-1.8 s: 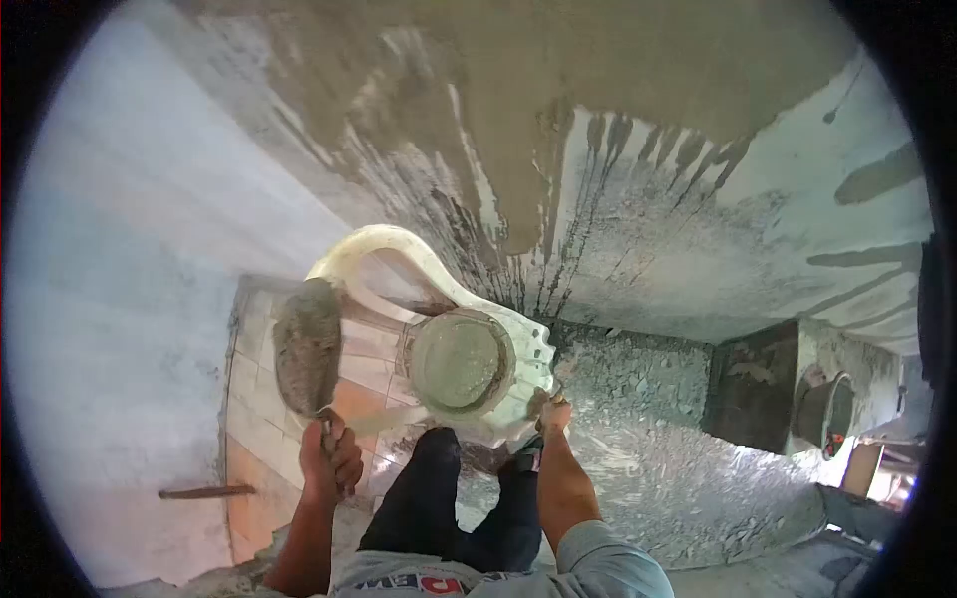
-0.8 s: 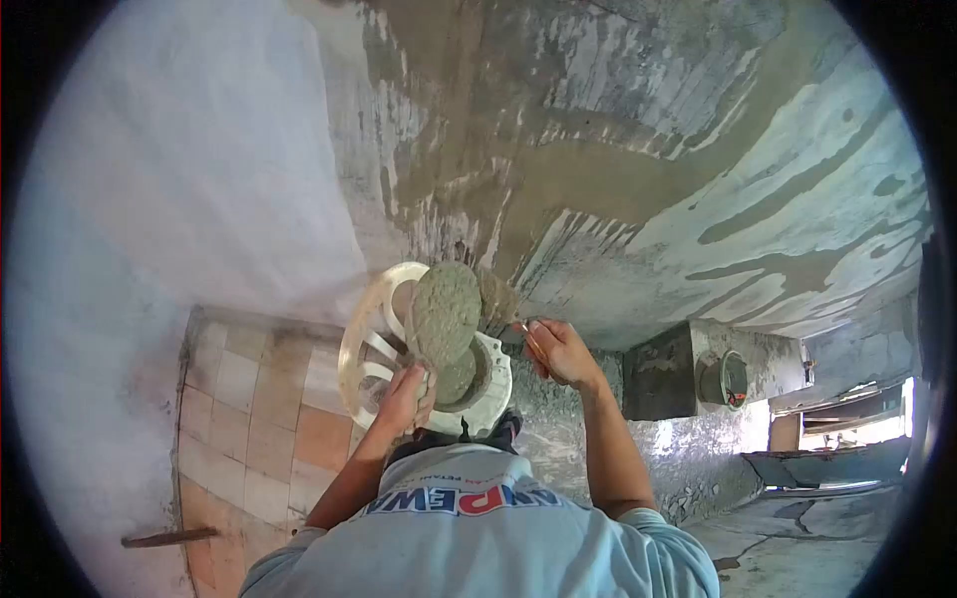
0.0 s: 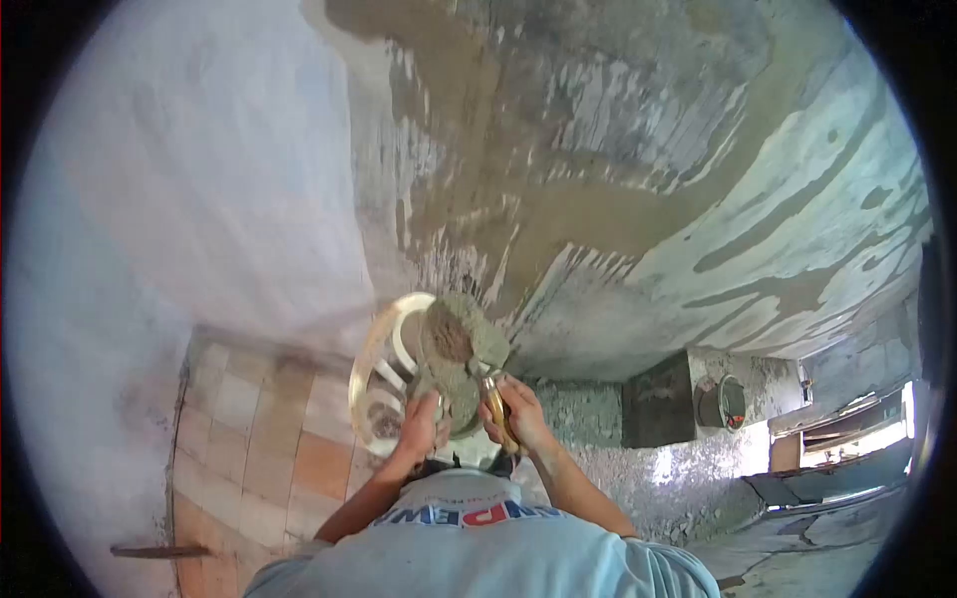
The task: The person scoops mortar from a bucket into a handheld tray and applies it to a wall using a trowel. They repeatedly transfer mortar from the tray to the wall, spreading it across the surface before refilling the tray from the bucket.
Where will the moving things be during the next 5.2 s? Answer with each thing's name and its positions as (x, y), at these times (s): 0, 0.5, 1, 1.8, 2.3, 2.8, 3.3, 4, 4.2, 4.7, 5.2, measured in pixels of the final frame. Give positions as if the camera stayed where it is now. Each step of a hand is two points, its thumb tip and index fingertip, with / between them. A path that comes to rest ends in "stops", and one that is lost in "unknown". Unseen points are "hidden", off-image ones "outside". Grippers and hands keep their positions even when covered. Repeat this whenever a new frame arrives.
large oval trowel used as a mortar tray: (447, 344) (444, 342) (432, 348) (433, 348) (438, 343) (431, 349) (447, 345) (438, 343) (436, 341) (446, 339) (421, 342)
small pointed trowel with wooden handle: (484, 368) (602, 140) outside outside outside outside outside outside outside outside outside
left hand: (433, 390)/(445, 408) (430, 391)/(441, 410) (411, 396)/(423, 409) (423, 392)/(433, 415) (426, 396)/(429, 410) (417, 396)/(425, 414) (430, 393)/(432, 410) (421, 390)/(428, 402) (422, 390)/(428, 404) (425, 385)/(435, 404) (408, 400)/(418, 405)
right hand: (501, 385)/(488, 398) (628, 194)/(579, 171) outside (747, 32)/(751, 4) (735, 14)/outside (716, 14)/outside outside outside outside outside outside

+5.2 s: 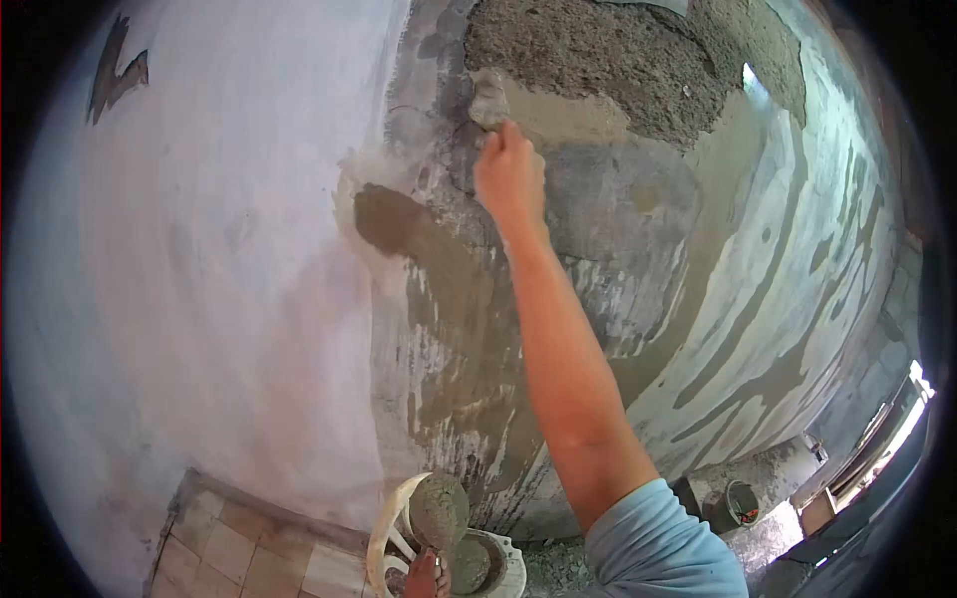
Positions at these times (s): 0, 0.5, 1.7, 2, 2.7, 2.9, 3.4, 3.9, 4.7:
large oval trowel used as a mortar tray: (438, 513) (431, 515) (446, 508) (461, 507) (436, 519) (433, 520) (455, 522) (457, 518) (461, 512)
small pointed trowel with wooden handle: (490, 108) (601, 134) (559, 151) (644, 147) (469, 205) (458, 366) (493, 491) (505, 499) (506, 483)
left hand: (430, 561)/(438, 566) (424, 555)/(434, 569) (437, 552)/(446, 564) (449, 548)/(459, 561) (427, 559)/(440, 574) (421, 558)/(435, 572) (438, 558)/(448, 576) unknown
right hand: (498, 139)/(507, 132) (601, 166)/(604, 155) (583, 189)/(580, 167) (653, 181)/(655, 165) (488, 232)/(499, 214) (493, 392)/(499, 374) (526, 500)/(516, 500) (524, 511)/(520, 528) (536, 492)/(529, 499)

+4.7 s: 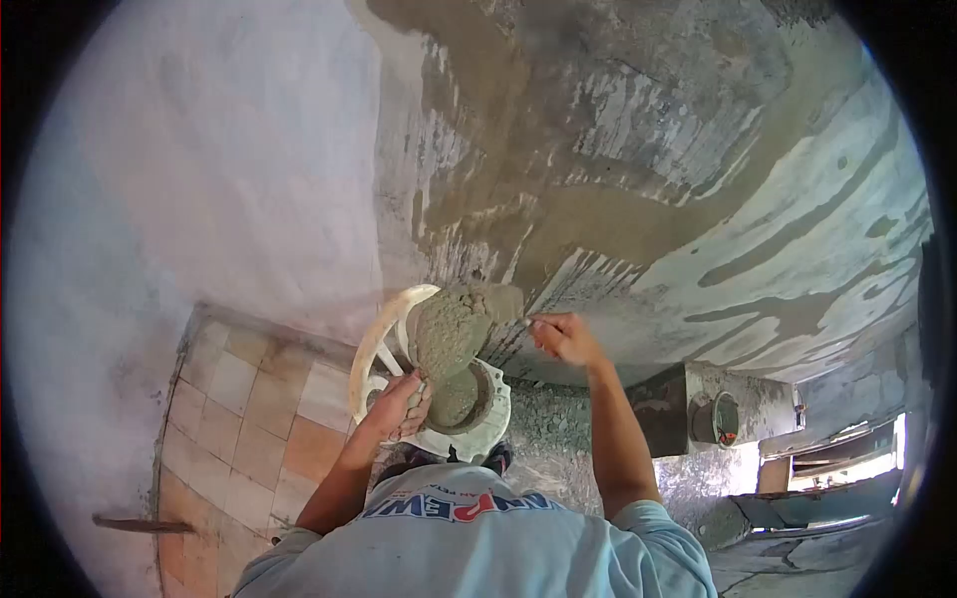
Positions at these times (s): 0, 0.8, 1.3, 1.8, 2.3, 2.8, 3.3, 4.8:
large oval trowel used as a mortar tray: (450, 333) (434, 332) (415, 324) (412, 323) (408, 337) (407, 345) (412, 337) (398, 350)
small pointed trowel with wooden handle: (507, 308) (601, 69) hidden outside hidden outside hidden hidden
left hand: (418, 373)/(424, 397) (415, 374)/(426, 396) (402, 377)/(407, 374) (395, 370)/(407, 387) (393, 383)/(404, 401) (394, 391)/(406, 405) (395, 381)/(401, 398) (387, 397)/(399, 416)
right hand: (537, 326)/(529, 333) (614, 133)/(593, 108) outside outside outside outside unknown

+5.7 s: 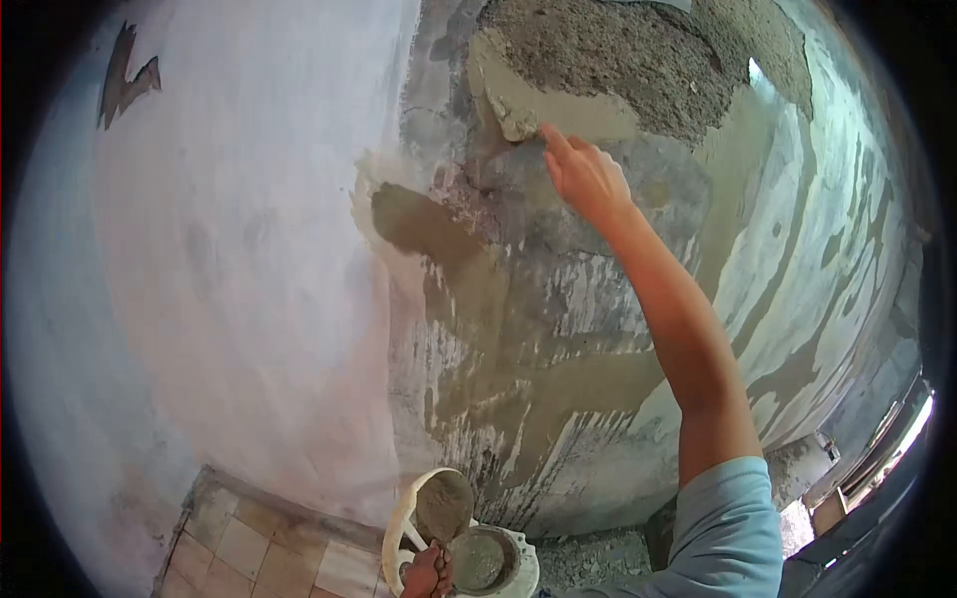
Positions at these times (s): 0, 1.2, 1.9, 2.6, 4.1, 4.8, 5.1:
small pointed trowel with wooden handle: (517, 123) (659, 154) (487, 271) (500, 507) (545, 313) (490, 33) (485, 52)
left hand: (432, 545)/(443, 560) (437, 548)/(450, 566) (431, 553)/(446, 569) (445, 541)/(454, 557) (452, 543)/(463, 559) (422, 543)/(431, 544) (425, 544)/(438, 550)
right hand: (551, 155)/(548, 129) (666, 192)/(673, 169) (521, 293)/(516, 282) (522, 524)/(520, 536) (566, 356)/(532, 351) (499, 66)/(518, 59) (498, 93)/(514, 86)

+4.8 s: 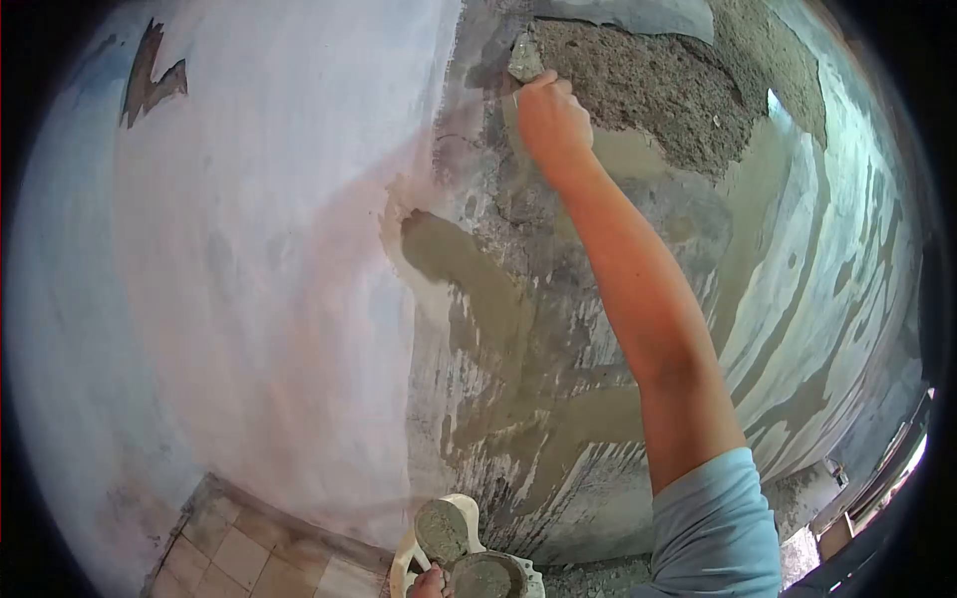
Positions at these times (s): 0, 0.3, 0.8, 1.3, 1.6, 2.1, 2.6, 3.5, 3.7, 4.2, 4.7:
large oval trowel used as a mortar tray: (441, 534) (443, 535) (436, 542) (450, 534) (457, 537) (466, 529) (469, 530) (457, 528) (465, 524) (474, 517) (496, 537)
small pointed trowel with wooden handle: (526, 64) (522, 84) (544, 51) (537, 105) (568, 100) (541, 90) (585, 162) (516, 527) (518, 531) (505, 550) (542, 539)
left hand: (434, 568)/(442, 569) (436, 569)/(449, 575) (431, 575)/(441, 591) (434, 573)/(444, 575) (430, 580)/(446, 575) (453, 563)/(466, 573) (456, 564)/(466, 580) (447, 564)/(459, 580) (453, 558)/(465, 575) (474, 547)/(485, 559) (497, 573)/(513, 582)
right hand: (535, 98)/(553, 92) (534, 126)/(549, 119) (572, 79)/(577, 76) (576, 135)/(577, 117) (615, 127)/(607, 110) (577, 108)/(577, 95) (632, 190)/(622, 161) (545, 543)/(535, 538) (545, 549)/(534, 544) (515, 575)/(505, 569) (559, 556)/(542, 552)

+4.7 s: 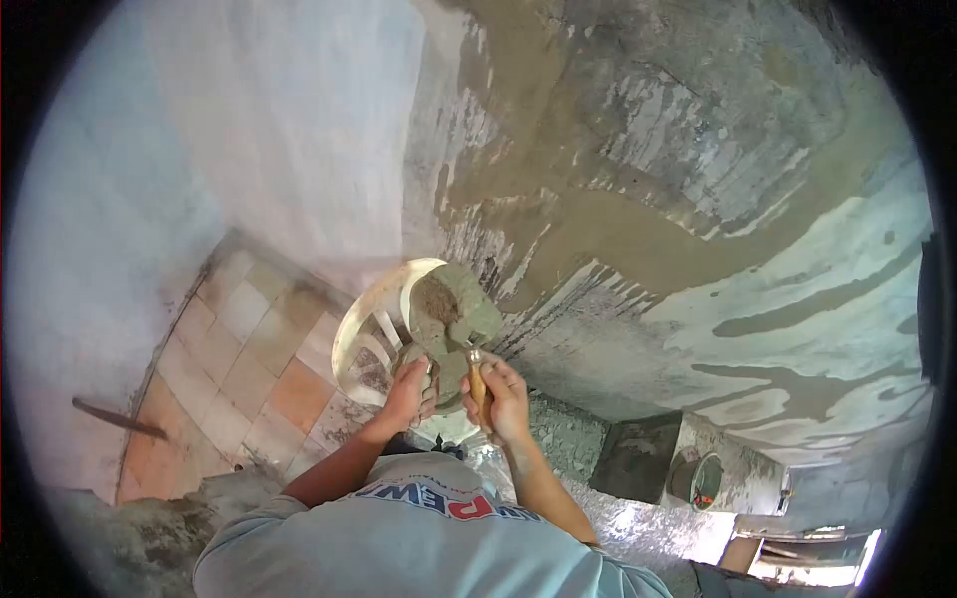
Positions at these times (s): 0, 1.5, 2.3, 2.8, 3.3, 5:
large oval trowel used as a mortar tray: (438, 314) (420, 301) (413, 305) (421, 296) (441, 298) (439, 321)
small pointed trowel with wooden handle: (477, 336) hidden hidden hidden hidden outside
left hand: (422, 358)/(435, 376) (386, 333)/(399, 338) (374, 338)/(388, 342) (385, 329)/(399, 337) (401, 325)/(406, 341) (389, 339)/(405, 335)

